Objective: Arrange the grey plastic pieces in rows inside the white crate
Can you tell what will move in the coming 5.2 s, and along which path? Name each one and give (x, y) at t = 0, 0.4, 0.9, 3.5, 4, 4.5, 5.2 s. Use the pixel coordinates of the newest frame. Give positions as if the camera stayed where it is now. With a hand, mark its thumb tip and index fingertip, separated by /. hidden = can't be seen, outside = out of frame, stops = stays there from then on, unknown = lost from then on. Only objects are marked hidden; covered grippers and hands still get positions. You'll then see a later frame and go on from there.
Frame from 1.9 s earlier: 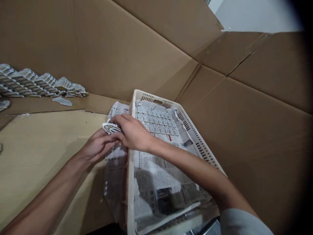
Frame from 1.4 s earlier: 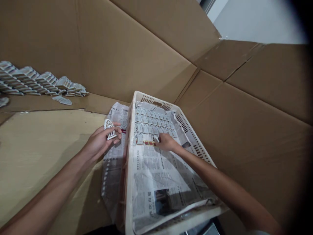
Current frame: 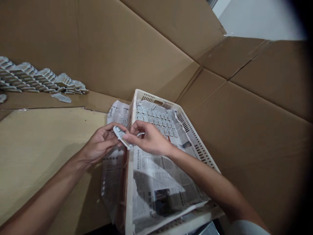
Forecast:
grey arched plastic piece: (122, 137) (149, 135) (158, 140) (153, 140) stops
stack of grey plastic pieces: hidden hidden hidden (121, 124) (112, 130) (111, 130) (139, 112)
grey arched plastic piece: hidden hidden hidden (148, 115) (161, 140) stops
left hand: (125, 140)/(125, 130) (127, 134)/(127, 122) (128, 134)/(126, 130) (124, 125)/(129, 116) (114, 129)/(119, 114) (113, 130)/(118, 113) (151, 118)/(150, 108)
right hand: (125, 135)/(134, 134) (147, 135)/(152, 133) (156, 144)/(160, 142) (149, 124)/(154, 123) (160, 143)/(167, 147) (158, 140)/(160, 143) (157, 120)/(162, 118)

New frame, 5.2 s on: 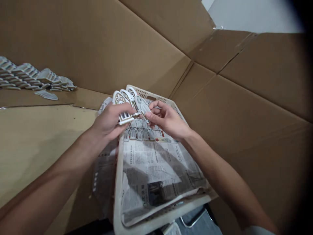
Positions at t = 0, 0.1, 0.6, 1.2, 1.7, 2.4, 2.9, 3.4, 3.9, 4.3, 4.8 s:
stack of grey plastic pieces: (126, 106) (128, 108) (122, 104) (128, 108) (136, 113) (137, 117) (138, 118) (138, 118) (134, 115) stops
grey arched plastic piece: (142, 108) (147, 114) (160, 136) (158, 135) (153, 133) stops
grey arched plastic piece: hidden hidden hidden hidden (150, 109) (166, 138) (164, 136) (159, 134) stops
grey arched plastic piece: hidden hidden hidden hidden hidden hidden hidden (143, 117) (168, 126) (169, 137) (169, 137)
left hand: (138, 112)/(137, 102) (139, 113)/(134, 105) (134, 108)/(126, 100) (139, 112)/(131, 108) (149, 117)/(146, 109) (147, 119)/(144, 113) (146, 121)/(145, 113) (146, 121)/(144, 114) (144, 115)/(142, 111) (143, 116)/(142, 110) (144, 118)/(144, 112)
right hand: (144, 114)/(150, 112) (148, 119)/(153, 118) (161, 140)/(164, 140) (159, 134)/(161, 136) (145, 112)/(150, 115) (167, 143)/(170, 143) (162, 138)/(165, 138) (154, 117)/(156, 125) (168, 130)/(173, 131) (169, 141)/(172, 140) (169, 140)/(170, 139)

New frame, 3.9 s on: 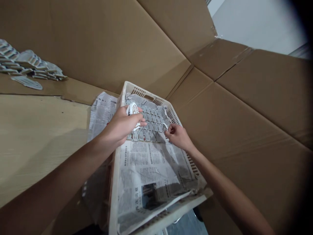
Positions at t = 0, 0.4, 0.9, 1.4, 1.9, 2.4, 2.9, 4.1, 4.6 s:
stack of grey plastic pieces: (134, 116) (133, 116) (135, 117) (136, 117) (140, 120) (132, 115) (133, 119) hidden hidden
grey arched plastic piece: (166, 129) (164, 138) stops
grey arched plastic piece: hidden hidden hidden hidden (145, 119) (168, 130) (167, 139) stops
grey arched plastic piece: hidden hidden hidden hidden hidden hidden hidden (125, 154) (120, 150)
left hand: (145, 116)/(142, 111) (143, 117)/(142, 111) (144, 119)/(144, 113) (144, 119)/(142, 113) (150, 119)/(149, 116) (145, 115)/(140, 113) (137, 105)/(140, 109) unknown
right hand: (165, 132)/(170, 134) (163, 142)/(166, 142) (164, 141)/(165, 141) (163, 140)/(164, 141) (156, 118)/(157, 125) (167, 132)/(170, 134) (166, 140)/(167, 141) (124, 154)/(132, 154) (120, 150)/(125, 146)

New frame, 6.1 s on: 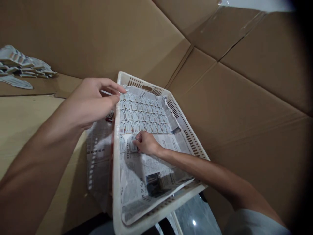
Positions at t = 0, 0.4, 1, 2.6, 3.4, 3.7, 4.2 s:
grey arched plastic piece: hidden outside outside (142, 143) hidden hidden hidden
left hand: (123, 97)/(126, 94) (99, 105)/(104, 105) outside unknown
right hand: (133, 143)/(137, 140) (131, 140)/(134, 140) (132, 139)/(134, 143) (140, 140)/(142, 144) (127, 157)/(119, 158) (125, 156)/(121, 158) (123, 154)/(124, 156)

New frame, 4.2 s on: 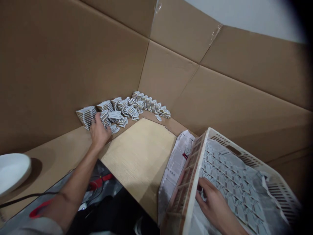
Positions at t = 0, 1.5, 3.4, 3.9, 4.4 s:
thick stack of grey plastic pieces: (102, 120) (179, 140) (258, 153) hidden hidden
grey arched plastic piece: hidden hidden (269, 166) (298, 169) (237, 192)
left hand: (110, 126)/(101, 114) (178, 151)/(180, 133) (266, 174)/(277, 147) unknown
right hand: (194, 187)/(192, 191) (202, 141)/(192, 144) (268, 161)/(283, 177) (299, 161)/(302, 174) (242, 196)/(246, 202)

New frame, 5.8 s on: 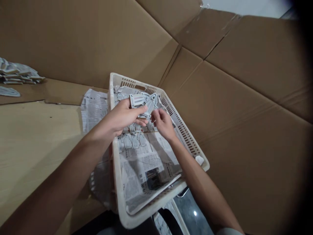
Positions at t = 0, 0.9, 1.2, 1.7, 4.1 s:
thick stack of grey plastic pieces: (143, 106) (137, 104) (143, 110) (144, 117) (133, 110)
grey arched plastic piece: (152, 106) (150, 138) (150, 139) hidden (148, 139)
grey arched plastic piece: hidden hidden hidden (147, 114) (157, 136)
left hand: (150, 108)/(150, 107) (146, 105)/(146, 105) (151, 113)/(147, 115) (149, 122)/(149, 121) (141, 113)/(142, 104)
right hand: (152, 112)/(151, 119) (150, 141)/(152, 141) (148, 139)/(149, 140) (149, 116)/(148, 111) (158, 135)/(158, 133)

